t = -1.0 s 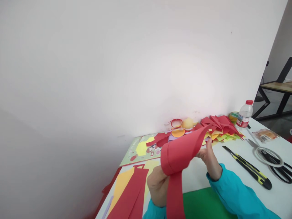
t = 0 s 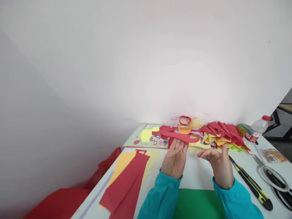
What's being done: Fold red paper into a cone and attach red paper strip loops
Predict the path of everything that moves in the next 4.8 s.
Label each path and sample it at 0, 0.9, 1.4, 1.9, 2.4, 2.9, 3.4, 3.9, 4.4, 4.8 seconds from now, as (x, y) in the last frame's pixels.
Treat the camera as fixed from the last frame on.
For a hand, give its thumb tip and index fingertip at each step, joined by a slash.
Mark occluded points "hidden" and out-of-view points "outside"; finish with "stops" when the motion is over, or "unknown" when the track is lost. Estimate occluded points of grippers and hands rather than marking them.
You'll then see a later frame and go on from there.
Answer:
red paper cutout with strip ends: (179, 136) (162, 142) (170, 130) (188, 138) (203, 136) (198, 143) (194, 145) stops
left hand: (181, 146)/(175, 133) (160, 145)/(161, 137) (181, 142)/(172, 120) (199, 153)/(188, 129) (197, 173)/(194, 153) (187, 165)/(183, 157) (184, 148)/(187, 147) (188, 152)/(190, 147) (189, 153)/(190, 148) (189, 153)/(186, 145)
right hand: (226, 145)/(203, 159) (211, 165)/(201, 186) (210, 169)/(203, 185) (208, 164)/(197, 168) (217, 135)/(196, 132) (207, 143)/(194, 142) (209, 150)/(194, 146) (204, 148)/(198, 156) (203, 147)/(198, 156) (204, 148)/(200, 153)

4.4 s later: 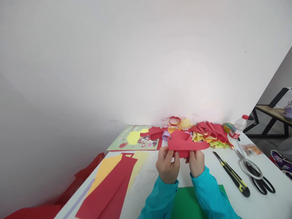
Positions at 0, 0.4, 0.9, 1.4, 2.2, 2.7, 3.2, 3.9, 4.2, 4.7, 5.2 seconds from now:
red paper cutout with strip ends: (182, 143) (183, 143) (176, 142) (181, 144) (184, 135) (173, 161) (169, 152) (162, 141) (173, 151) (177, 153) (177, 154)
left hand: (177, 151)/(177, 146) (176, 151)/(174, 144) (173, 148)/(170, 146) (176, 150)/(174, 150) (165, 171)/(164, 160) (164, 169)/(165, 170) unknown
right hand: (190, 145)/(186, 154) (191, 146)/(187, 151) (181, 157)/(183, 145) (189, 143)/(183, 137) (191, 132)/(180, 129) (182, 155)/(172, 155) (185, 157)/(176, 162) (185, 158)/(184, 161) (188, 157)/(191, 157) (187, 158)/(187, 156) (188, 159)/(187, 157)

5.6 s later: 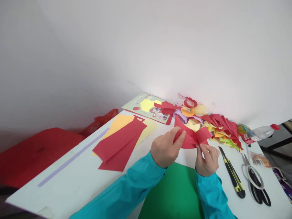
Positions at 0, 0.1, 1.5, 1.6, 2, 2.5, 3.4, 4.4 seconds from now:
red paper cutout with strip ends: (189, 136) (190, 136) (195, 134) (195, 134) (196, 136) (192, 133) (194, 144) (198, 141)
left hand: (177, 138)/(184, 132) (177, 138)/(184, 132) (190, 136)/(191, 132) (191, 137)/(192, 132) (190, 137)/(191, 134) (179, 141)/(184, 135) (165, 146)/(165, 148) (188, 152)/(185, 150)
right hand: (197, 146)/(199, 144) (198, 146)/(199, 144) (196, 147)/(197, 145) (196, 147)/(197, 145) (198, 146)/(198, 142) (196, 149)/(195, 144) (206, 157)/(204, 163) (198, 158)/(199, 162)

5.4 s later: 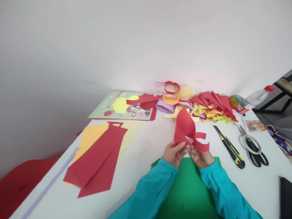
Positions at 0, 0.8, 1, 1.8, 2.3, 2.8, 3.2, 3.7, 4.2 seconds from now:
red paper cutout with strip ends: (186, 129) (184, 129) (184, 130) (182, 129) (181, 129) (180, 131) (178, 132) (180, 129) (183, 126)
left hand: (186, 142)/(184, 141) (189, 140)/(186, 140) (189, 141)/(186, 141) (188, 141)/(186, 140) (185, 141)/(182, 137) (185, 147)/(180, 141) (184, 148)/(180, 143) (186, 147)/(183, 147) (184, 146)/(181, 144)
right hand: (196, 142)/(195, 141) (196, 142)/(195, 142) (195, 144)/(196, 143) (194, 145)/(194, 143) (192, 147)/(194, 145) (188, 147)/(192, 147) (188, 147)/(190, 147) (196, 143)/(193, 141) (195, 150)/(197, 148)

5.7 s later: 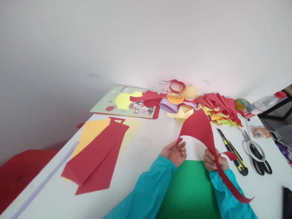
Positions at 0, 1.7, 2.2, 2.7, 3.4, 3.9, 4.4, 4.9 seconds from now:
red paper cutout with strip ends: (200, 130) (194, 156) (186, 144) (183, 139) (182, 139) (188, 136) (193, 137) (192, 136)
left hand: (179, 140)/(183, 141) (191, 172)/(196, 170) unknown
right hand: (217, 159)/(215, 159) (203, 153)/(200, 155) (196, 158)/(197, 156) (196, 157)/(199, 157) (196, 155)/(197, 153) (197, 151)/(198, 141) (202, 147)/(202, 143) (197, 148)/(200, 153)

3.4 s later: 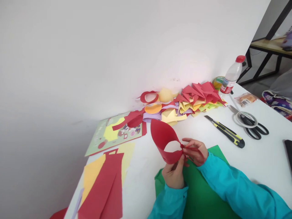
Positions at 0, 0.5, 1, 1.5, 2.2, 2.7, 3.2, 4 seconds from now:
red paper cutout with strip ends: (167, 142) (173, 136) (178, 135) stops
left hand: (184, 155)/(183, 157) (182, 153)/(182, 153) (181, 151)/(181, 154) (179, 152)/(180, 154) (176, 148)/(180, 153) (177, 146)/(175, 152) (177, 148)/(178, 155) (179, 149)/(179, 156)
right hand: (184, 151)/(187, 148) (185, 147)/(187, 136) (188, 141)/(190, 136) (184, 144)/(191, 146) (185, 145)/(189, 150) (185, 145)/(189, 148) (188, 145)/(189, 151) (187, 147)/(187, 156)

